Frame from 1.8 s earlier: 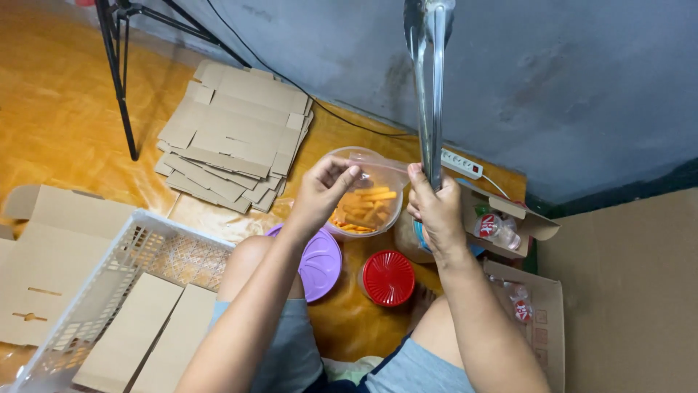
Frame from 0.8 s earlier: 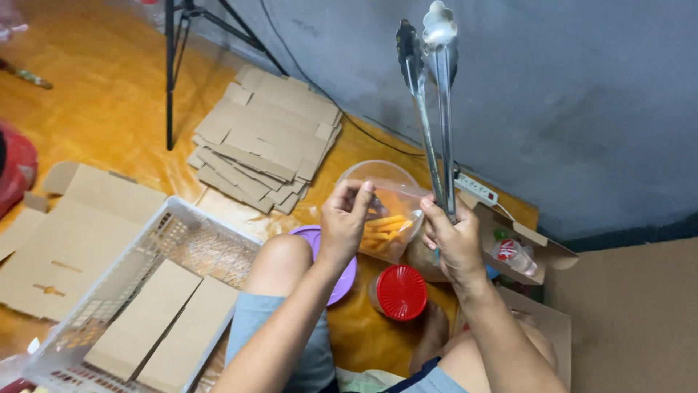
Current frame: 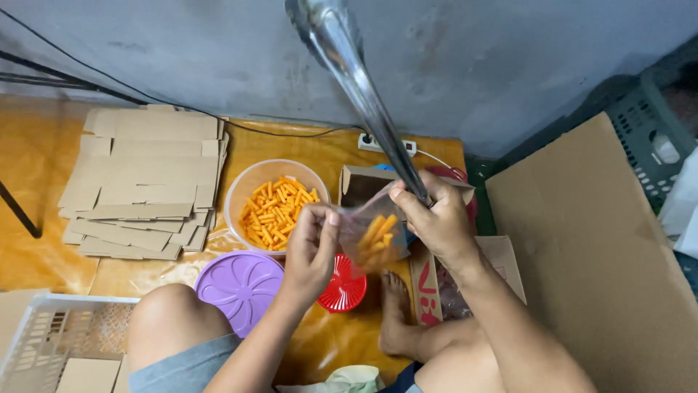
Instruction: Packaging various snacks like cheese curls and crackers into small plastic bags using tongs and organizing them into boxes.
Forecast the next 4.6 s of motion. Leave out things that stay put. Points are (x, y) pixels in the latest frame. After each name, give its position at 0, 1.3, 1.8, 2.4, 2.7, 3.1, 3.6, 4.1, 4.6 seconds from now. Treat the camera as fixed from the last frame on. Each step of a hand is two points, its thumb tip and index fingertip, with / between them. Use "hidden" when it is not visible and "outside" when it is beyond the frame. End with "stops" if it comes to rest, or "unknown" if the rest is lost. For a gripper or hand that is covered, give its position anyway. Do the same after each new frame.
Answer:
metal tongs: (362, 98) (440, 109) (433, 108) (415, 125) (440, 146) (429, 149) (429, 146) (442, 145) (502, 140)
plastic bag of cheese curls: (373, 234) (385, 196) (385, 203) stops
round purple lid: (242, 293) (242, 293) (242, 293) (242, 293) (242, 293) (248, 294) (268, 311) (276, 214) (283, 210)
left hand: (333, 220)/(339, 222) (368, 194)/(360, 195) (397, 237)/(390, 206) (405, 237)/(394, 214) (207, 239)/(205, 234) (239, 262)/(236, 248) (258, 273)/(257, 271) (221, 206)/(217, 211) (235, 200)/(225, 214)
right hand: (394, 192)/(395, 193) (446, 195)/(441, 200) (443, 195)/(440, 202) (433, 212)/(432, 207) (441, 208)/(434, 208) (424, 205)/(418, 204) (432, 208)/(432, 208) (442, 199)/(437, 201) (490, 171)/(480, 180)

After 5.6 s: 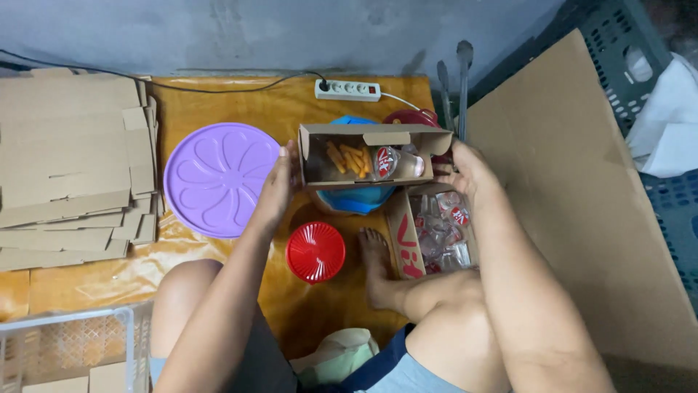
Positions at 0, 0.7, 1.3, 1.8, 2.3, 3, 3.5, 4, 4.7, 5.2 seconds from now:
metal tongs: (455, 100) (378, 55) (287, 86) (441, 48) (546, 99) (581, 147) (577, 163) (559, 165) (601, 276) (527, 340)
plastic bag of cheese curls: (347, 158) (260, 153) (191, 184) (205, 188) stops
small open cardboard snack box: (369, 156) (290, 145) (211, 173) (213, 180) stops
blue hexagonal lid: (356, 194) (356, 194) (356, 194) (356, 194) (362, 158) (377, 150) (478, 235) (451, 246) (465, 248) (465, 248)
left hand: (287, 143)/(297, 137) (150, 150)/(199, 143) (75, 167)/(134, 175) (160, 189)/(159, 179) (375, 206)/(372, 172) (382, 195)/(380, 167) (470, 269)/(483, 265) (452, 266)/(460, 263) (291, 274)/(298, 260) (251, 287)/(258, 273)
right hand: (443, 136)/(439, 144) (373, 104)/(380, 112) (292, 132)/(301, 137) (452, 87)/(436, 105) (549, 119)/(508, 130) (595, 139)/(549, 144) (594, 145)/(559, 143) (577, 143)/(543, 144) (571, 312)/(565, 317) (485, 353)/(490, 356)

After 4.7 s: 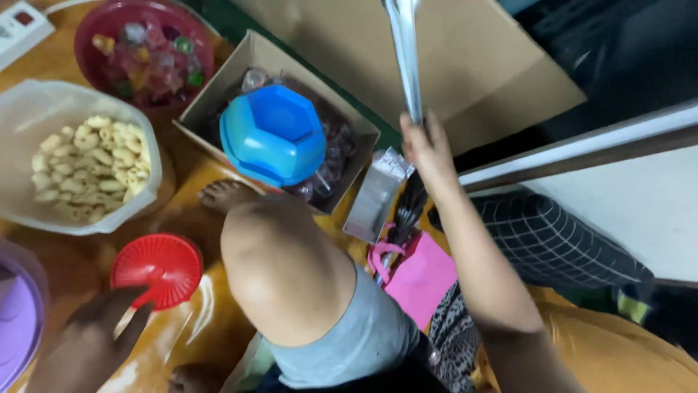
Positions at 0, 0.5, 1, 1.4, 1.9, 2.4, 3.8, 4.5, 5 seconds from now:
metal tongs: (407, 60) (417, 151) (409, 154) (404, 154) (397, 150) (400, 153) outside (56, 111) (18, 126)
small clear plastic bag: hidden hidden hidden hidden (381, 182) (387, 177) (131, 209) (149, 191) (155, 200)
left hand: (141, 315)/(136, 295) (126, 352)/(123, 333) (134, 346)/(129, 328) (134, 344)/(129, 325) (146, 339)/(138, 320) (149, 332)/(140, 311) (91, 212)/(80, 194) (163, 206)/(172, 207) (153, 211)/(164, 201)
right hand: (405, 119)/(406, 126) (396, 189)/(401, 187) (391, 194)/(402, 191) (392, 194)/(400, 188) (391, 190)/(398, 188) (393, 191)/(396, 190) (171, 145)/(178, 132) (199, 198)/(188, 180) (165, 204)/(161, 196)

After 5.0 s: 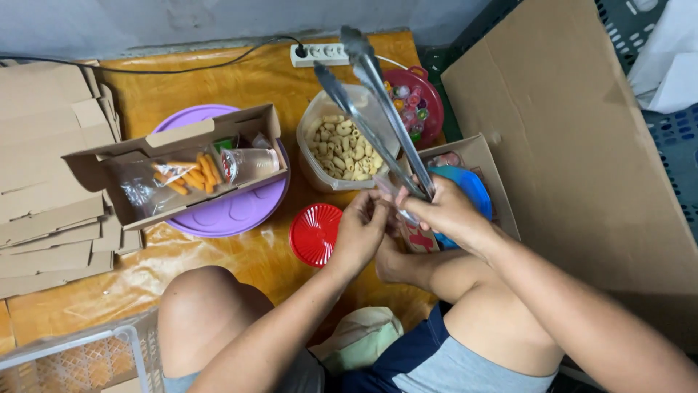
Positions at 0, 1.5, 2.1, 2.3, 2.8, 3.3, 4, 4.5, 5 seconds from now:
metal tongs: (376, 118) (425, 106) (383, 164) (373, 156) (372, 152) (443, 129) (418, 161) (424, 158) (370, 157)
small clear plastic bag: (393, 196) (345, 170) (334, 157) (336, 156) (335, 154) (334, 146) (336, 147) (340, 145) (331, 147)
left hand: (385, 201)/(390, 200) (320, 170)/(321, 165) (308, 154)/(310, 149) (310, 154)/(310, 148) (312, 151)/(310, 147) (312, 146)/(307, 148) (314, 146)/(309, 148) (314, 141)/(311, 137) (303, 140)/(304, 137)
right hand: (402, 203)/(400, 197) (460, 149)/(463, 170) (412, 182)/(413, 158) (402, 173)/(402, 150) (401, 163)/(400, 148) (484, 155)/(484, 133) (481, 193)/(479, 155) (454, 180)/(455, 155) (396, 171)/(398, 157)

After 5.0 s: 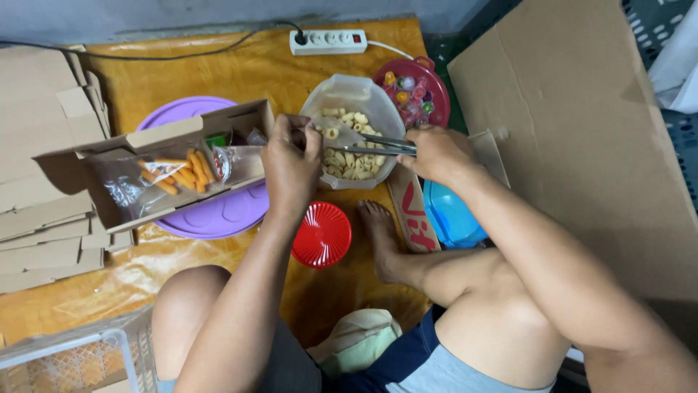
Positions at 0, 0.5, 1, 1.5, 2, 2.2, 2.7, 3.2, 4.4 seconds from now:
metal tongs: (376, 145) (383, 139) (474, 139) (445, 156) (458, 119) (433, 129) (381, 143) (363, 148) (450, 162)
small clear plastic bag: (336, 135) (333, 133) (339, 134) (339, 132) (322, 128) (296, 149) (344, 144) (349, 117) (355, 136)
left hand: (307, 127)/(308, 123) (303, 127)/(305, 125) (315, 130)/(310, 131) (314, 129)/(311, 130) (287, 121)/(282, 118) (249, 141)/(252, 138) (296, 127)/(296, 124) (316, 97)/(316, 102) (337, 120)/(335, 124)
right hand: (403, 161)/(407, 146) (418, 154)/(418, 143) (525, 183)/(525, 144) (493, 194)/(495, 153) (497, 152)/(507, 122) (470, 160)/(472, 130) (415, 158)/(414, 140) (395, 161)/(395, 147) (500, 202)/(500, 171)

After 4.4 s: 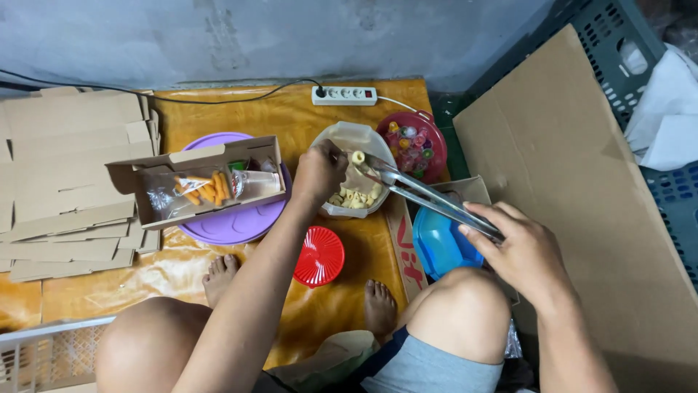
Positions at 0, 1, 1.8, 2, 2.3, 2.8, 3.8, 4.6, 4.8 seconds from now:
metal tongs: (429, 198) (353, 181) (407, 184) (455, 186) (444, 184) (467, 165) (378, 180) (368, 178) (372, 178)
small clear plastic bag: (356, 175) (349, 137) (342, 149) (341, 150) (347, 155) (342, 146) (345, 171) (344, 154) (341, 154)
pale cracker pieces: hidden hidden hidden (379, 142) (355, 139) hidden hidden hidden hidden
left hand: (341, 161)/(339, 164) (330, 123)/(325, 127) (324, 128)/(320, 133) (320, 130)/(318, 138) (330, 136)/(330, 139) (326, 122)/(324, 131) (316, 159)/(318, 162) (321, 142)/(323, 148) (318, 143)/(320, 148)
right hand: (469, 233)/(470, 208) (388, 195)/(381, 174) (436, 205)/(435, 188) (483, 219)/(486, 196) (485, 225)/(489, 194) (498, 215)/(509, 184) (387, 195)/(392, 182) (377, 189)/(381, 177) (387, 192)/(388, 178)

